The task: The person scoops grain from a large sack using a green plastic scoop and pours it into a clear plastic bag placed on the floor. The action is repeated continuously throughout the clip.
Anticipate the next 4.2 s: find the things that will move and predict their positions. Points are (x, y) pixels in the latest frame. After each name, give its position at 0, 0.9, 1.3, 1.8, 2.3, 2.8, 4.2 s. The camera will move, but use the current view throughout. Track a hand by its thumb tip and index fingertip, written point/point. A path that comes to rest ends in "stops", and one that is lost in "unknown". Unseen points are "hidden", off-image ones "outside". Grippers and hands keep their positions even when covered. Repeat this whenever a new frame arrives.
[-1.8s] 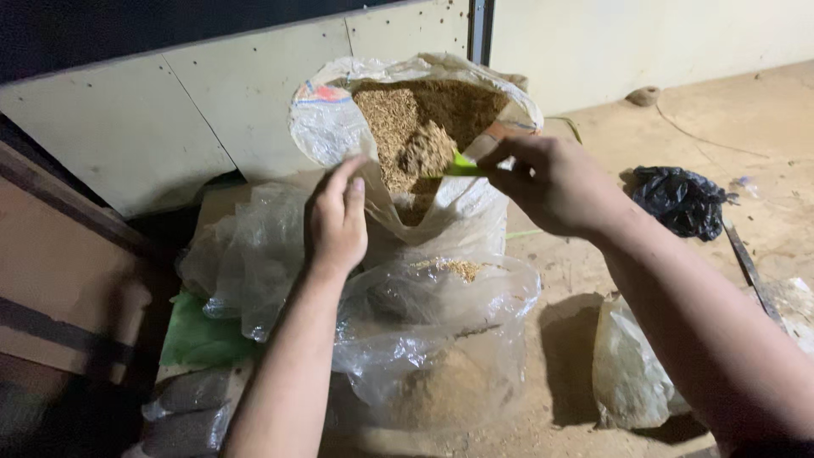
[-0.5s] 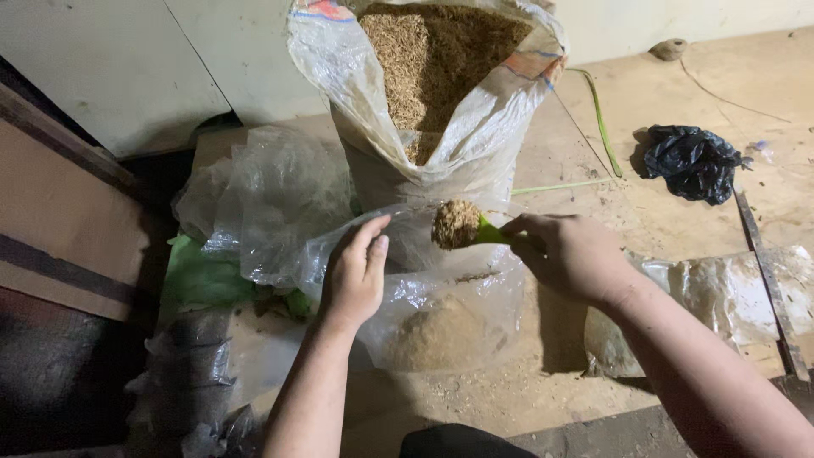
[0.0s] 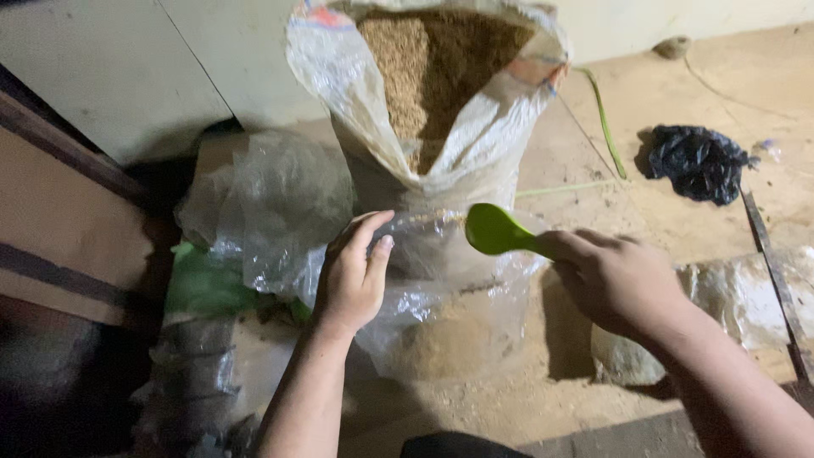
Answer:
green plastic scoop: (519, 238) (443, 151) (430, 133) (426, 113) (453, 94) (481, 135) (525, 234)
large white woven sack of grain: (427, 109) (434, 124) stops
left hand: (386, 235)/(387, 212) (390, 181)/(378, 117) (407, 191)/(376, 121) (424, 174)/(377, 115) (381, 123)/(355, 90) (366, 135)/(368, 112) (439, 286)/(427, 254)
right hand: (557, 259)/(543, 235) (464, 142)/(467, 145) (444, 134)/(440, 131) (435, 123)/(440, 108) (468, 107)/(467, 99) (516, 147)/(505, 136) (565, 262)/(556, 239)

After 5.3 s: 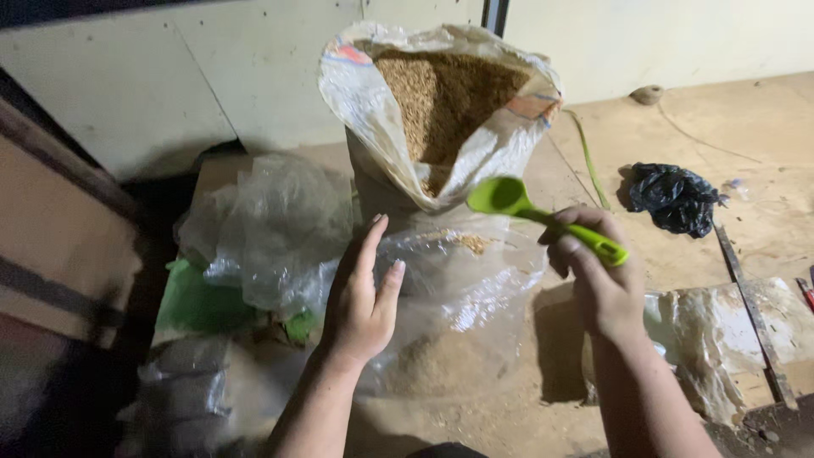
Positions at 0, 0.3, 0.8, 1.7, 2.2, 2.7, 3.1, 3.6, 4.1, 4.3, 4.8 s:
green plastic scoop: (534, 214) (484, 157) (485, 91) (482, 144) (456, 165) (449, 156) (444, 150) (452, 141) (460, 131) (464, 124) (492, 115)
large white woven sack of grain: (438, 137) (438, 137) (445, 140) (433, 142) (440, 159) (440, 144) (441, 143) (443, 145) (441, 141) (438, 138) (435, 143)
left hand: (399, 264)/(381, 218) (419, 237)/(416, 184) (406, 125)/(409, 126) (408, 145)/(372, 103) (397, 191)/(382, 138) (408, 190)/(389, 142) (407, 191)/(389, 143) (406, 199)/(390, 150) (401, 165)/(390, 131) (389, 142)/(379, 109) (379, 131)/(375, 98)
right hand: (567, 247)/(560, 218) (510, 163)/(497, 155) (498, 85)/(494, 83) (501, 142)/(504, 147) (471, 172)/(477, 165) (458, 153)/(445, 134) (457, 163)/(452, 140) (452, 150)/(451, 137) (461, 138)/(464, 138) (473, 124)/(476, 128) (509, 118)/(510, 115)

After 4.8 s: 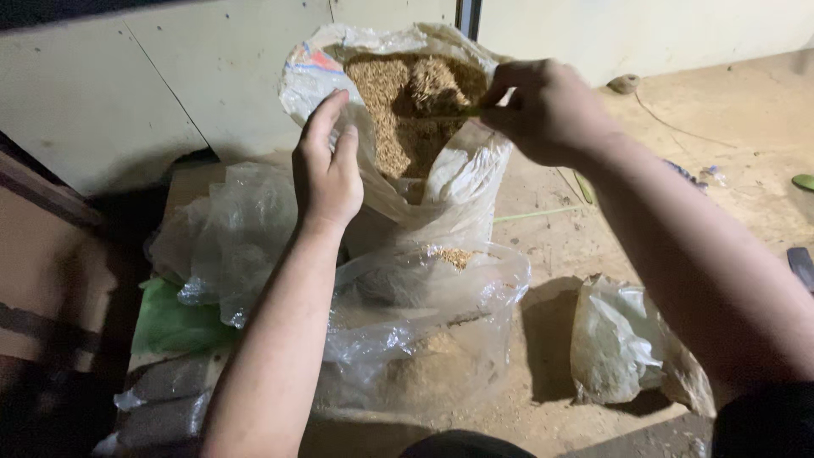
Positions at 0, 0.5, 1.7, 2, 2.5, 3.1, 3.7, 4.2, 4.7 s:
green plastic scoop: (466, 111) (502, 184) (489, 237) (510, 143) (423, 170) (419, 170) (416, 170) (419, 163) (420, 164)
left hand: (349, 129)/(343, 95) (342, 171)/(335, 132) (327, 232)/(314, 194) (375, 162)/(349, 108) (381, 195)/(355, 134) (413, 195)/(370, 140) (390, 170)/(359, 137) (379, 173)/(361, 142) (353, 167)/(346, 149)
right hand: (484, 114)/(485, 111) (539, 193)/(552, 193) (539, 261)/(526, 246) (534, 157)/(529, 150) (441, 186)/(441, 161) (423, 165)/(425, 154) (425, 172)/(427, 151) (430, 171)/(429, 157) (422, 165)/(429, 160)

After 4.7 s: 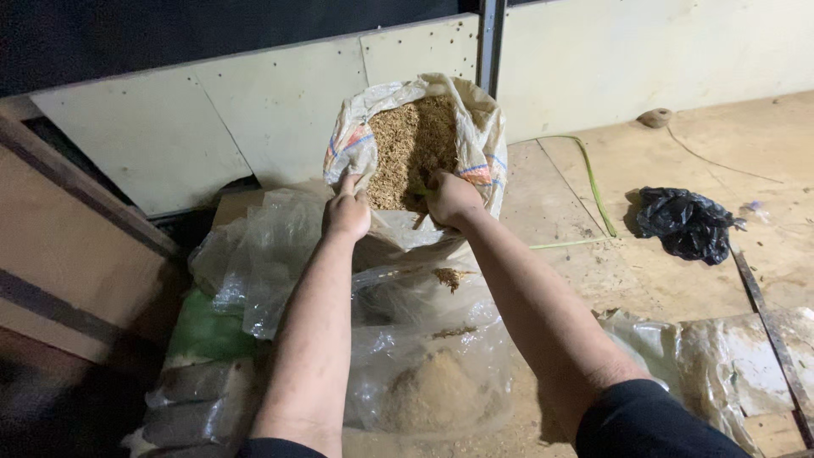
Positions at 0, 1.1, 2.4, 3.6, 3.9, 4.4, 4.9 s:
green plastic scoop: (424, 192) (422, 185) (433, 176) (465, 280) (459, 279) (472, 217) hidden
large white woven sack of grain: (417, 176) (414, 179) (395, 185) (395, 185) (395, 185) (395, 185) (413, 183)
left hand: (363, 194)/(359, 178) (377, 203)/(362, 181) (354, 265)/(325, 223) (345, 294)/(316, 255) (343, 294)/(314, 255) (347, 248)/(315, 201) (399, 235)/(367, 187)
right hand: (424, 193)/(433, 189) (432, 188)/(435, 181) (447, 181)/(442, 170) (481, 289)/(475, 276) (492, 294)/(472, 276) (504, 237)/(498, 221) (445, 162)/(457, 174)

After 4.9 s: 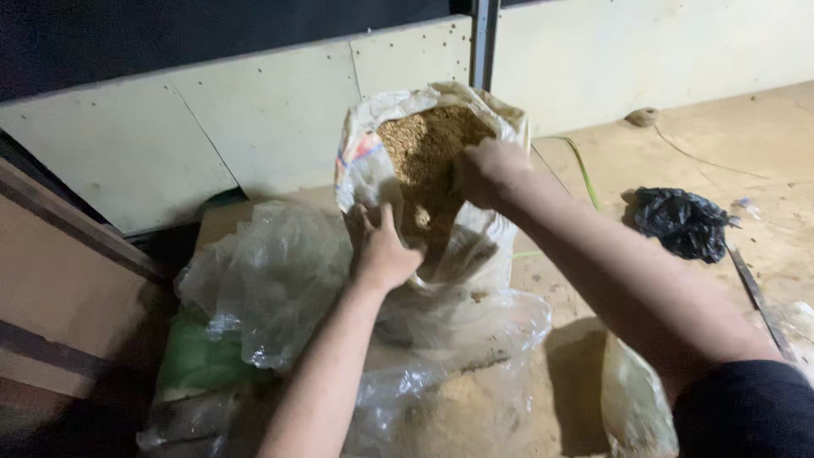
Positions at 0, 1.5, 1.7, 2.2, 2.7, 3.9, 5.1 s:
green plastic scoop: hidden (441, 191) (443, 189) (473, 166) (470, 174) (502, 302) (467, 212)
left hand: (424, 247)/(385, 198) (422, 237)/(391, 198) (418, 230)/(389, 195) (398, 233)/(355, 180) (378, 223)/(337, 172) (391, 329)/(354, 291) (425, 243)/(379, 188)
right hand: (471, 168)/(483, 180) (443, 197)/(456, 189) (447, 194)/(461, 191) (468, 172)/(479, 170) (483, 176)/(487, 171) (524, 307)/(509, 293) (491, 203)/(484, 207)

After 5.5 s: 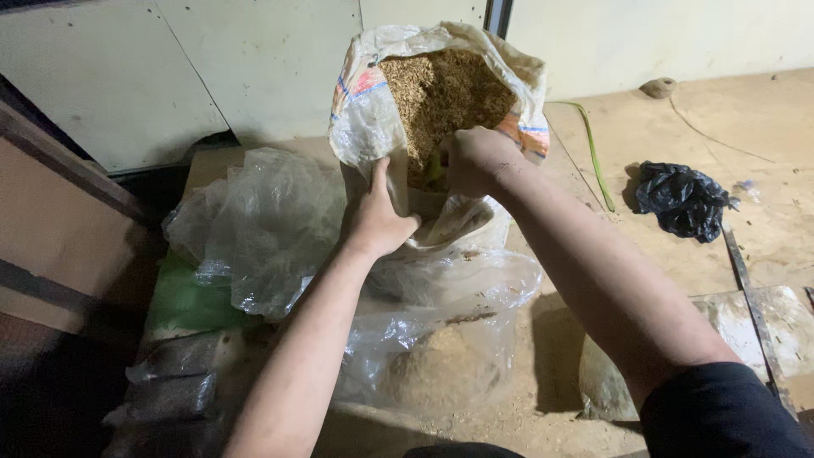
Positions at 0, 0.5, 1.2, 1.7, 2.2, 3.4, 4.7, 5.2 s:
green plastic scoop: (436, 167) (435, 169) (440, 164) (442, 163) (441, 157) (482, 239) (489, 269) (487, 131)
large white woven sack of grain: (435, 140) (427, 137) (427, 126) (428, 125) (425, 132) (431, 146) (424, 149) (418, 142)
left hand: (414, 222)/(381, 157) (423, 196)/(374, 153) (423, 188)/(368, 147) (430, 184)/(368, 152) (422, 186)/(365, 146) (393, 166)/(369, 141) (363, 293)/(346, 265) (409, 202)/(371, 147)
right hand: (459, 174)/(455, 172) (451, 180)/(446, 170) (455, 172)/(457, 162) (458, 173)/(460, 158) (453, 170)/(456, 162) (522, 245)/(508, 242) (525, 284)/(508, 257) (512, 137)/(509, 138)

